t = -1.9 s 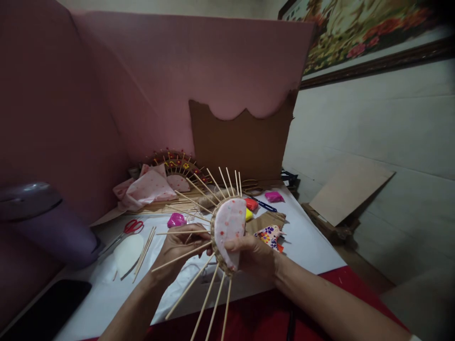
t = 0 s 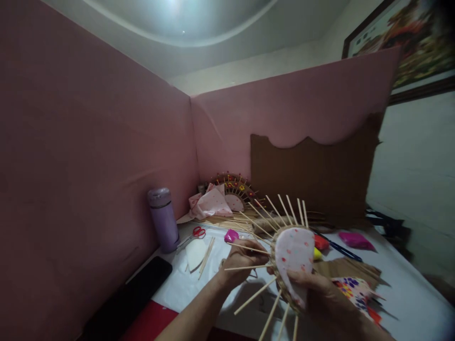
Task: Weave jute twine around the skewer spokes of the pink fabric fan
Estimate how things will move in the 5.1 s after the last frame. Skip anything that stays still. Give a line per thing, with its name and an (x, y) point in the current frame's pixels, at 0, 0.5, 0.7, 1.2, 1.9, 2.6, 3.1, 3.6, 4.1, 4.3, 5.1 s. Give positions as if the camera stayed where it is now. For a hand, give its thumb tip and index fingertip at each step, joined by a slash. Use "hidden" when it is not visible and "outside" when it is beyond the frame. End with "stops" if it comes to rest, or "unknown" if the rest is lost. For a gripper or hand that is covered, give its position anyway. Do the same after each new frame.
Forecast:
pink fabric fan with skewer spokes: (293, 260) (290, 257) (293, 255) (295, 251) (288, 252) (289, 252) (294, 253) (293, 262) (297, 252) (298, 251) (297, 248)
jute twine strand with small ball: (264, 254) (263, 253) (262, 248) (242, 233) (261, 228) (253, 223) (232, 224) (264, 237) (270, 236) stops
left hand: (272, 258)/(269, 258) (274, 258)/(269, 256) (268, 253)/(264, 252) (242, 227)/(235, 238) (265, 228)/(268, 234) (254, 221)/(253, 224) (243, 216)/(237, 223) (266, 236)/(266, 232) (281, 248)/(284, 248) (275, 247)/(277, 245) (279, 249)/(280, 249)
right hand: (286, 271)/(277, 271) (287, 273)/(275, 268) (289, 272)/(275, 264) (291, 268)/(279, 261) (285, 274)/(270, 262) (286, 274)/(271, 259) (294, 278)/(274, 266) (302, 297)/(279, 283) (302, 277)/(280, 265) (302, 275)/(279, 261) (301, 250)/(284, 253)

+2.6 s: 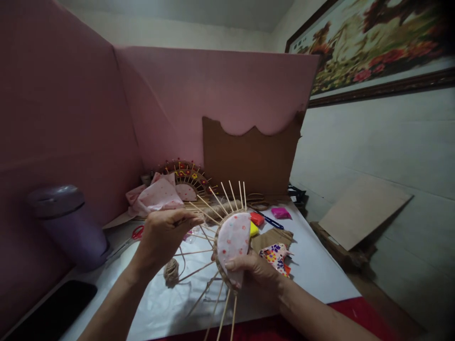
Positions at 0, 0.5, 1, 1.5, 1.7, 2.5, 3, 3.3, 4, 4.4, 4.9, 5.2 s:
pink fabric fan with skewer spokes: (233, 243) (236, 244) (235, 255) (239, 244) (240, 242) (240, 238) (244, 241) (244, 243) (243, 245) (242, 243) (241, 246) (240, 248)
jute twine strand with small ball: (199, 222) (176, 226) (210, 234) (215, 232) (215, 233) (217, 232) (220, 235) (220, 238) (215, 235) (193, 223) (184, 218) (182, 217)
left hand: (200, 220)/(199, 222) (189, 215)/(183, 223) (212, 232)/(212, 228) (225, 243)/(228, 242) (220, 241)/(223, 239) (225, 243)/(226, 242) (222, 242)/(224, 237) (226, 241)/(223, 243) (222, 237)/(219, 242) (200, 219)/(193, 231) (188, 212)/(184, 219) (185, 209)/(181, 216)
right hand: (229, 268)/(217, 254) (235, 271)/(219, 262) (240, 289)/(221, 280) (242, 268)/(224, 261) (242, 266)/(223, 256) (243, 240)/(230, 244) (242, 248)/(235, 248) (242, 243)/(233, 241) (239, 251)/(230, 245) (239, 248)/(232, 243) (237, 254)/(229, 247) (237, 259)/(227, 251)

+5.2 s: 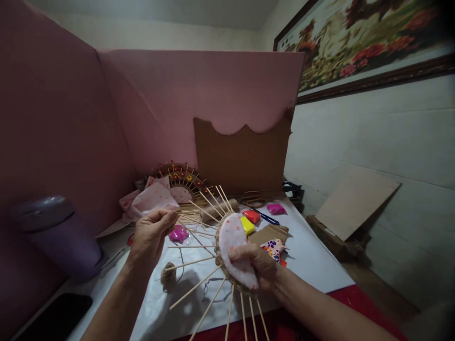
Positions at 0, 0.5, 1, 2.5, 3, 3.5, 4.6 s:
pink fabric fan with skewer spokes: (235, 247) (235, 256) (239, 249) (238, 250) (235, 256) (235, 256) (237, 260)
jute twine strand with small ball: (175, 221) (207, 234) (215, 233) (192, 225) (191, 221) (183, 215) (208, 232)
left hand: (178, 213)/(174, 220) (208, 230)/(204, 236) (219, 239)/(219, 237) (194, 220)/(193, 229) (199, 214)/(189, 225) (192, 212)/(181, 222) (211, 233)/(199, 238)
right hand: (232, 259)/(223, 252) (237, 274)/(221, 266) (238, 262)/(224, 255) (234, 250)/(228, 244) (230, 259)/(224, 253) (229, 260)/(223, 250) (234, 257)/(223, 259)

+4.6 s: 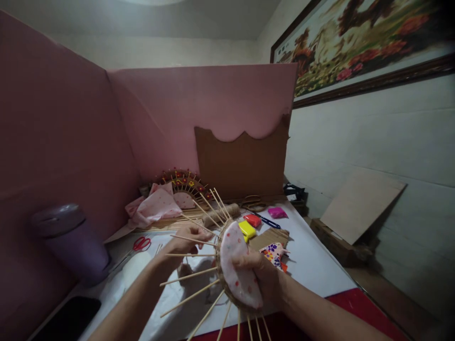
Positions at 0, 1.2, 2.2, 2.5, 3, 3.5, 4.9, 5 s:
pink fabric fan with skewer spokes: (237, 262) (236, 272) (236, 278) (235, 283) (233, 290) (231, 294) (237, 292) (236, 292)
jute twine strand with small ball: (210, 236) (210, 246) (211, 248) (207, 244) (198, 236) (190, 214) (213, 242) (214, 243)
left hand: (212, 237)/(202, 241) (219, 252)/(217, 252) (220, 255)/(217, 258) (210, 242)/(209, 249) (202, 233)/(194, 245) (195, 212)/(190, 222) (214, 248)/(215, 241) (217, 251)/(216, 244)
right hand: (234, 260)/(224, 262) (230, 260)/(222, 259) (230, 265)/(221, 268) (230, 268)/(221, 273) (228, 278)/(219, 280) (224, 283)/(216, 283) (231, 287)/(219, 281) (230, 286)/(220, 280)

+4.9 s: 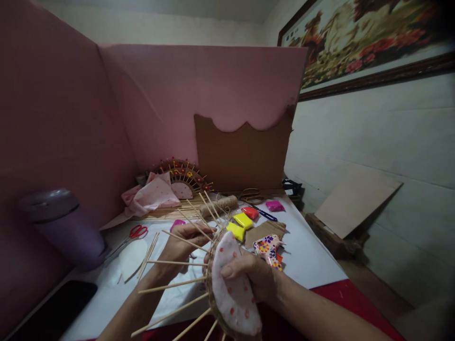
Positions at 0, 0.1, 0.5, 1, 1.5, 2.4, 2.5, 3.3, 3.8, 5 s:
pink fabric fan with skewer spokes: (232, 281) (232, 281) (232, 283) (232, 281) (232, 281) (236, 273) (237, 273) (207, 245) (242, 237) (247, 229)
jute twine strand with small ball: (210, 232) (211, 233) (209, 237) (211, 236) (209, 235) (211, 236) (211, 238) (209, 245) (208, 250) (214, 248)
left hand: (211, 238)/(212, 231) (214, 242)/(213, 235) (215, 246)/(216, 242) (215, 243)/(215, 236) (215, 241)/(213, 239) (216, 241)/(218, 239) (218, 239)/(220, 240) (202, 230)/(199, 228) (217, 243)/(215, 252) (219, 245)/(221, 255)
right hand: (227, 276)/(215, 270) (226, 275)/(216, 269) (221, 274)/(218, 258) (222, 262)/(219, 260) (220, 267)/(216, 259) (224, 235)/(220, 242) (225, 234)/(222, 237) (217, 257)/(214, 231) (223, 243)/(224, 235) (234, 233)/(232, 232)

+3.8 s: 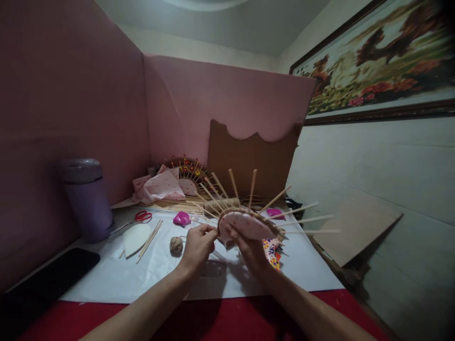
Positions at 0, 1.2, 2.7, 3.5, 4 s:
pink fabric fan with skewer spokes: (245, 225) (251, 219) (266, 206) stops
jute twine strand with small ball: (212, 234) (218, 232) (213, 219) (212, 221) (220, 233)
left hand: (221, 229)/(219, 237) (223, 230)/(223, 240) (213, 220)/(213, 224) (216, 221)/(210, 226) (225, 233)/(216, 241)
right hand: (228, 228)/(228, 222) (238, 221)/(236, 221) (255, 208)/(255, 203) (260, 205)/(259, 201) (258, 206)/(258, 203)

